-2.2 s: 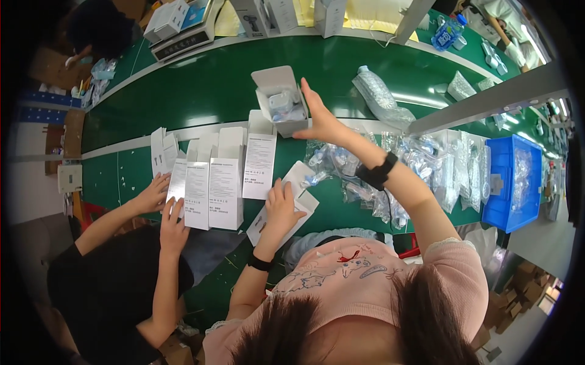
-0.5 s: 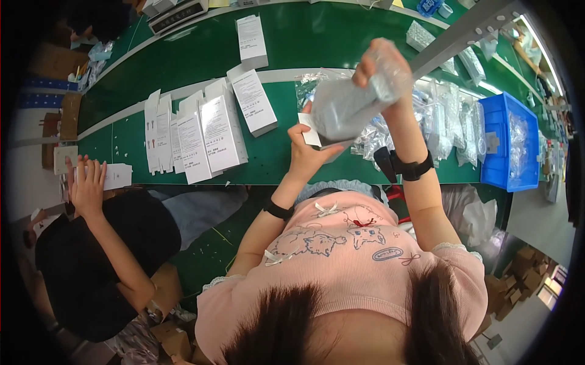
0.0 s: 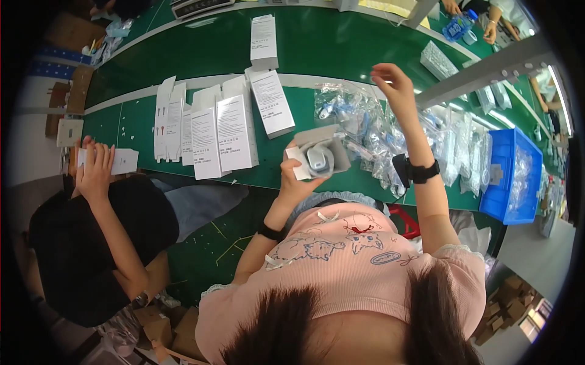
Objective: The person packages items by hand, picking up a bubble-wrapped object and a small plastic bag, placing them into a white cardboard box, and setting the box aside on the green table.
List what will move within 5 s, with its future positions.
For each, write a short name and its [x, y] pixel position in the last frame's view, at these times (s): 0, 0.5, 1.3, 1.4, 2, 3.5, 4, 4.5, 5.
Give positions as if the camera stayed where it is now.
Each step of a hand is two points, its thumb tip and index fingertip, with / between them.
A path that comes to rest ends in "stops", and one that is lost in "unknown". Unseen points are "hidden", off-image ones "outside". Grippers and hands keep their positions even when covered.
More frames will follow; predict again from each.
white cardboard box: [318, 153] [316, 162] [319, 138] [319, 140] [343, 94] [298, 34] stops
white cardboard box: hidden hidden [266, 121] [266, 121] [268, 116] [334, 115] [333, 135] [339, 159] [340, 147]
bubble-wrapped handheld fan: [441, 67] [441, 67] [441, 67] [441, 67] [441, 67] [412, 72] [353, 105] [334, 162] [336, 157]
small plastic accessory bag: hidden [327, 108] [322, 140] [323, 142] [360, 100] hidden hidden hidden hidden
small plastic accessory bag: hidden hidden hidden hidden hidden hidden hidden [427, 122] [393, 135]
left hand: [328, 175]/[297, 162] [320, 180]/[304, 155] [316, 150]/[306, 150] [316, 151]/[306, 151] [279, 112]/[252, 98] [343, 148]/[325, 119] [354, 151]/[328, 134] [339, 176]/[326, 156] [339, 160]/[331, 149]
right hand: [373, 79]/[373, 66] [327, 108]/[319, 96] [344, 172]/[332, 156] [344, 172]/[332, 155] [355, 119]/[365, 97] [421, 61]/[436, 47] [369, 118]/[373, 101] [435, 118]/[432, 111] [405, 131]/[413, 107]

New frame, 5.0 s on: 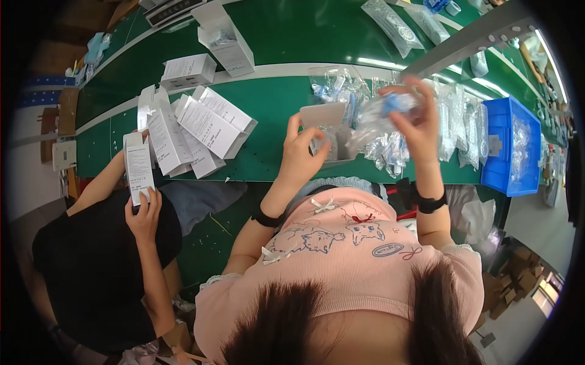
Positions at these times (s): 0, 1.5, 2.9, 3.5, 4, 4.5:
white cardboard box: [327, 132] [205, 9] stops
white cardboard box: [210, 126] [199, 115] [324, 125] [326, 114] [295, 106] [298, 99]
bubble-wrapped handheld fan: [392, 26] [392, 26] [364, 29] [359, 74] [299, 124] [305, 114]
small plastic accessory bag: [379, 117] outside hidden hidden hidden hidden
left hand: [328, 146]/[319, 135] [230, 120]/[205, 105] [332, 122]/[307, 96] [338, 130]/[308, 99] [323, 127]/[283, 119] [318, 125]/[290, 101]
right hand: [392, 112]/[399, 86] [261, 25]/outside [352, 14]/outside [379, 62]/[404, 50] [341, 84]/[340, 63] [334, 81]/[336, 65]

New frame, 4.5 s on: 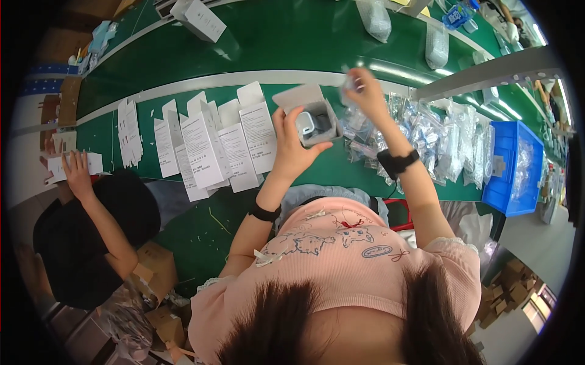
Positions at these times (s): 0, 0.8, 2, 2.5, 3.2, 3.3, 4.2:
white cardboard box: [309, 117] [315, 109] [159, 36] stops
white cardboard box: [258, 131] [258, 131] [294, 101] [302, 113] [303, 97] [306, 110] [296, 113]
bubble-wrapped handheld fan: [374, 19] [374, 19] [346, 42] [324, 85] [310, 102] [310, 114] hidden
small plastic accessory bag: [351, 89] [318, 114] [262, 6] hidden hidden hidden hidden
small plastic accessory bag: hidden hidden hidden hidden [358, 106] [358, 104] [300, 116]
left hand: [325, 141]/[298, 114] [297, 118]/[287, 110] [302, 124]/[279, 89] [317, 127]/[279, 108] [320, 131]/[284, 119] [321, 136]/[288, 120] [286, 119]/[280, 116]
right hand: [343, 93]/[347, 76] [322, 134]/[330, 81] [351, 43]/[361, 22] [318, 94]/[376, 68] [359, 88]/[366, 76] [360, 98]/[366, 87] [313, 139]/[307, 126]

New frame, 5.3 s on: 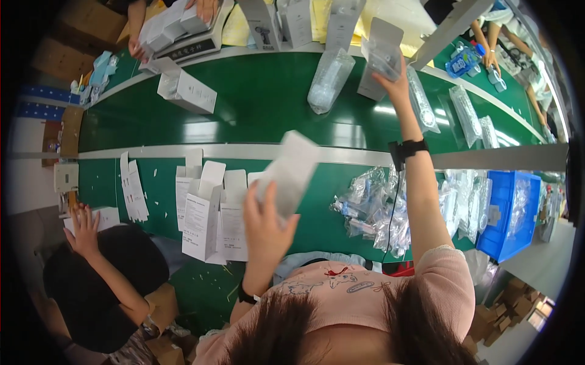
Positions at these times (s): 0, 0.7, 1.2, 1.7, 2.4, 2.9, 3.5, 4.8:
white cardboard box: [381, 59] [348, 74] stops
white cardboard box: [285, 173] [314, 209] [318, 204] [305, 217] [299, 233] [293, 230] [288, 236] [317, 93]
white cardboard box: hidden [257, 227] [257, 227] [257, 227] [257, 227] [257, 227] [257, 227] [277, 218]
bubble-wrapped handheld fan: [330, 79] [305, 85] [374, 147] [323, 197] [302, 219] hidden hidden hidden
bubble-wrapped handheld fan: [420, 100] [420, 100] [420, 100] [420, 100] [420, 100] [420, 100] [420, 100] [295, 89]
small plastic accessory bag: [383, 60] [367, 64] hidden hidden hidden hidden hidden hidden
small plastic accessory bag: hidden hidden hidden hidden [350, 178] [299, 210] [291, 205] [365, 55]
left hand: [292, 217]/[271, 182] [327, 208]/[305, 180] [322, 218]/[298, 188] [329, 218]/[291, 208] [308, 230]/[285, 221] [286, 215]/[279, 215] [279, 211]/[274, 213] [288, 222]/[263, 196]
right hand: [372, 76]/[395, 49] [297, 78]/[313, 49] [380, 145]/[415, 108] [344, 214]/[349, 194] [343, 203]/[339, 191] [312, 240]/[315, 236] [310, 235]/[300, 223] [292, 83]/[304, 59]

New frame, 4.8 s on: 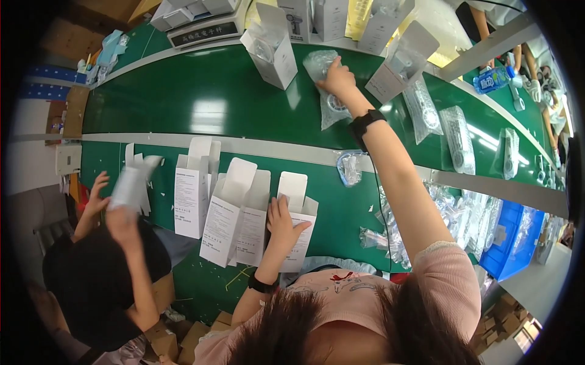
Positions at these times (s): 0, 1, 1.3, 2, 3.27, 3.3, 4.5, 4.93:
white cardboard box: [294, 222] [338, 281] [307, 237] [359, 253] [467, 156] [471, 141] [436, 125] [436, 125]
white cardboard box: [251, 224] [251, 224] [251, 224] [251, 224] [311, 220] [316, 220] [266, 192] [287, 178]
bubble-wrapped handheld fan: [329, 89] [370, 335] [317, 249] [363, 267] hidden hidden hidden hidden
bubble-wrapped handheld fan: [421, 108] [421, 108] [421, 108] [421, 108] [421, 108] [421, 108] [343, 197] [341, 244]
bubble-wrapped handheld fan: [458, 139] [458, 139] [458, 139] [458, 139] [458, 139] [458, 139] [458, 139] [347, 107]
small plastic accessory bag: [350, 168] [350, 168] [350, 168] [417, 225] [461, 123] [465, 113] [430, 94] [430, 94]
left hand: [305, 226]/[281, 197] [353, 243]/[325, 231] [321, 228]/[286, 229] [350, 229]/[346, 222] [303, 236]/[302, 212] [310, 238]/[311, 212] [289, 213]/[242, 185] [307, 200]/[273, 178]
right hand: [323, 81]/[337, 57] [373, 230]/[393, 211] [357, 165]/[367, 141] [408, 220]/[426, 207] [443, 127]/[467, 103] [448, 119]/[470, 98] [352, 208]/[344, 172] [343, 113]/[359, 85]

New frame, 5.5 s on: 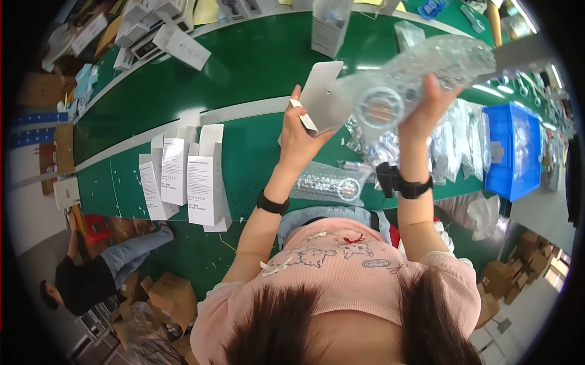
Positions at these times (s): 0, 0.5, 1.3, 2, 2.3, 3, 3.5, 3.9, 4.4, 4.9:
white cardboard box: [320, 100] [296, 109] [308, 133] [307, 138] [309, 137] [302, 139] [303, 137] [302, 135] [308, 130] [300, 132]
bubble-wrapped handheld fan: [411, 82] [307, 115] [318, 143] [315, 147] [314, 147] hidden hidden hidden hidden hidden
small plastic accessory bag: hidden hidden [379, 111] [365, 107] [364, 101] [305, 145] [306, 140] [307, 143] [309, 130] [307, 132]
left hand: [332, 132]/[305, 111] [318, 135]/[277, 128] [306, 144]/[297, 142] [296, 140]/[289, 140] [297, 138]/[288, 138] [295, 136]/[288, 136] [296, 136]/[288, 137] [295, 134]/[288, 136] [298, 137]/[291, 138] [223, 175]/[205, 150]
right hand: [404, 71]/[444, 57] [341, 117]/[340, 93] [403, 123]/[404, 117] [375, 121]/[370, 97] [375, 114]/[372, 98] [327, 151]/[314, 146] [322, 161]/[318, 155] [321, 159]/[321, 153] [315, 170]/[309, 156] [315, 153]/[316, 107]

